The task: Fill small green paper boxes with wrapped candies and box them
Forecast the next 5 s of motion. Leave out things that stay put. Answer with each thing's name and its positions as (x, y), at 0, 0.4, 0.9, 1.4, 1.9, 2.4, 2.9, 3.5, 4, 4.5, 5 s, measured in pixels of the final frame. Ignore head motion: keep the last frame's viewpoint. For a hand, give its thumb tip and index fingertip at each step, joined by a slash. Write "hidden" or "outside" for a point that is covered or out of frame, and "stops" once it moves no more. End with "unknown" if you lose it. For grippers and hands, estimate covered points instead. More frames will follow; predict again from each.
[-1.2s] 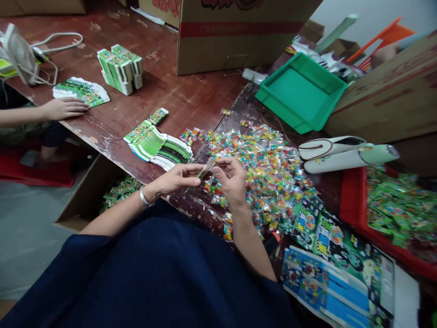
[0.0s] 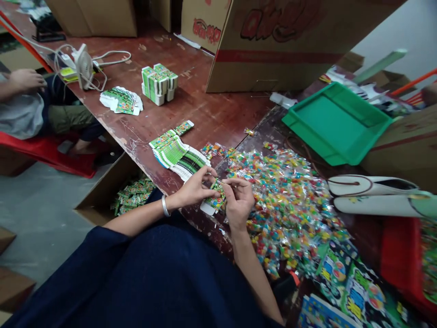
small green paper box: (215, 195) (215, 196) (217, 198) (209, 196) (207, 176) (223, 187) (222, 193) (222, 195) (204, 194) hidden hidden
small green paper box: (184, 128) (184, 128) (184, 128) (184, 128) (184, 128) (184, 128) (184, 128) (184, 128) (184, 128) (184, 128) (194, 120)
left hand: (222, 196)/(216, 178) (218, 199)/(220, 180) (222, 200)/(227, 181) (209, 190)/(198, 180) (206, 184)/(206, 174) (218, 197)/(219, 190) (225, 199)/(222, 184) (219, 198)/(221, 178) (203, 194)/(207, 183) (176, 142)/(173, 139) (192, 130)/(189, 122)
right hand: (226, 184)/(230, 182) (222, 181)/(225, 184) (228, 181)/(230, 188) (240, 188)/(239, 184) (228, 187)/(224, 187) (230, 180)/(232, 184) (227, 186)/(228, 186) (227, 181)/(231, 184) (233, 186)/(228, 183) (225, 204)/(222, 194) (221, 201)/(221, 197)

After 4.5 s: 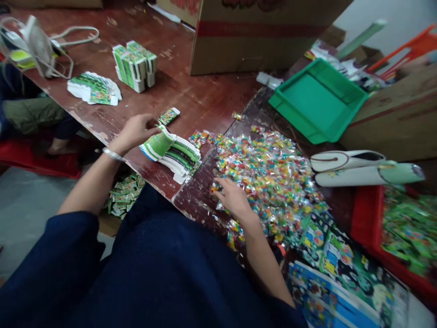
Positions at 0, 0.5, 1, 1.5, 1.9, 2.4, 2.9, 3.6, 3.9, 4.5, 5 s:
small green paper box: (169, 116) (178, 106) (202, 169) (211, 179) (213, 179) (211, 184) (209, 179) (167, 183) hidden hidden hidden
small green paper box: hidden hidden hidden (167, 113) (167, 113) (167, 113) (167, 113) (167, 113) (167, 113) (169, 108) (226, 151)
left hand: (160, 132)/(158, 129) (177, 118)/(173, 110) (200, 173)/(199, 169) (210, 185)/(210, 179) (215, 184)/(209, 166) (217, 182)/(209, 170) (212, 181)/(205, 167) (170, 184)/(171, 179) (148, 149)/(147, 146) (170, 120)/(167, 113) (209, 156)/(210, 147)
right hand: (216, 191)/(212, 182) (212, 189)/(212, 185) (222, 179)/(224, 178) (221, 172)/(218, 168) (221, 175)/(217, 177) (216, 172)/(213, 174) (211, 169)/(216, 170) (237, 172)/(235, 163) (228, 171)/(222, 163) (233, 170)/(233, 168) (240, 153)/(240, 153)

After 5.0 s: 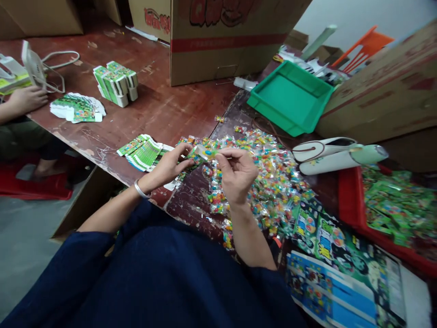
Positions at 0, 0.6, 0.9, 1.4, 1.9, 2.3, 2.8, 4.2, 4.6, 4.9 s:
small green paper box: (199, 155) (204, 169) (207, 173) (206, 184) (203, 181) (160, 185) hidden hidden hidden hidden
small green paper box: hidden hidden hidden hidden hidden hidden (139, 141) (189, 182) (197, 174) (199, 176)
left hand: (193, 160)/(193, 152) (203, 175)/(200, 165) (206, 176)/(204, 160) (209, 178)/(197, 166) (204, 181)/(205, 164) (163, 189)/(169, 185) (141, 147)/(130, 145) (192, 188)/(201, 187) (197, 177)/(196, 178) (199, 179)/(195, 160)
right hand: (218, 155)/(219, 155) (204, 169)/(205, 164) (209, 169)/(212, 159) (208, 169)/(212, 165) (207, 166)/(210, 172) (226, 170)/(223, 164) (208, 176)/(206, 174) (196, 186)/(196, 176) (200, 180)/(205, 175) (203, 176)/(207, 167)

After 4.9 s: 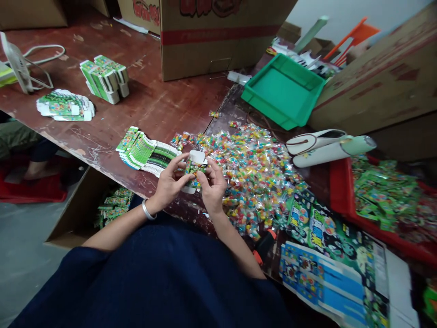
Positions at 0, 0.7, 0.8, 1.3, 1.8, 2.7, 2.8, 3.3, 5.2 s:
small green paper box: (194, 172) (190, 186) (189, 185) (190, 185) (174, 175) (194, 178) (193, 178) (194, 182) hidden
left hand: (194, 175)/(190, 157) (194, 182)/(186, 169) (192, 182)/(186, 170) (192, 182)/(194, 169) (175, 174)/(165, 166) (192, 187)/(193, 179) (192, 186)/(191, 175) (197, 188)/(193, 173) (127, 135)/(120, 134)
right hand: (198, 172)/(202, 163) (197, 170)/(200, 173) (194, 170)/(199, 172) (196, 171)/(198, 176) (210, 188)/(207, 183) (204, 168)/(202, 168) (201, 170)/(199, 172) (199, 174)/(200, 174) (198, 178)/(196, 177)

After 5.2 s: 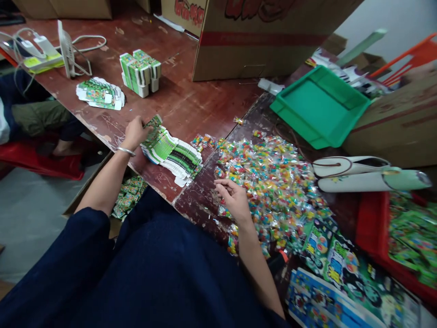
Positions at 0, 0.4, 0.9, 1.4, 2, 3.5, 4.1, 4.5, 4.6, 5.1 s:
small green paper box: (153, 127) (202, 180) (207, 186) (210, 178) (211, 190) (207, 178) (217, 181) (215, 178) (214, 184) (210, 187)
left hand: (152, 128)/(146, 126) (199, 184)/(199, 173) (214, 190)/(215, 190) (211, 181)/(206, 172) (211, 190)/(213, 179) (204, 189)/(205, 172) (212, 191)/(212, 185) (213, 188)/(214, 167) (214, 189)/(214, 175) (211, 186)/(207, 172)
right hand: (216, 183)/(214, 182) (208, 172)/(209, 174) (214, 188)/(211, 182) (213, 181)/(214, 187) (217, 180)/(218, 184) (228, 181)/(227, 174) (233, 171)/(233, 172) (220, 177)/(221, 168) (218, 178)/(218, 174) (214, 174)/(218, 177)

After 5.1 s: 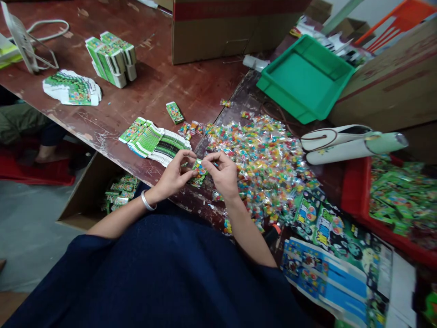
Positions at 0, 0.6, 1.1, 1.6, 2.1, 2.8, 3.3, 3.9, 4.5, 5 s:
small green paper box: (199, 173) (185, 178) hidden hidden hidden hidden hidden hidden hidden hidden
small green paper box: (175, 112) (175, 112) (174, 112) (171, 100) (155, 127) (165, 144) (178, 155) (197, 161) (199, 167) (198, 169)
left hand: (201, 172)/(195, 159) (184, 174)/(188, 166) (176, 115)/(168, 106) (175, 111)/(172, 104) (160, 133)/(157, 128) (170, 147)/(166, 142) (182, 157)/(178, 153) (198, 165)/(194, 157) (201, 166)/(198, 155) (201, 168)/(193, 156)
right hand: (202, 160)/(206, 162) (200, 168)/(195, 166) (212, 169)/(210, 168) (206, 154)/(203, 150) (196, 139)/(194, 139) (181, 129)/(182, 127) (203, 137)/(203, 137) (203, 148)/(201, 154) (203, 160)/(204, 155) (200, 157)/(205, 158)

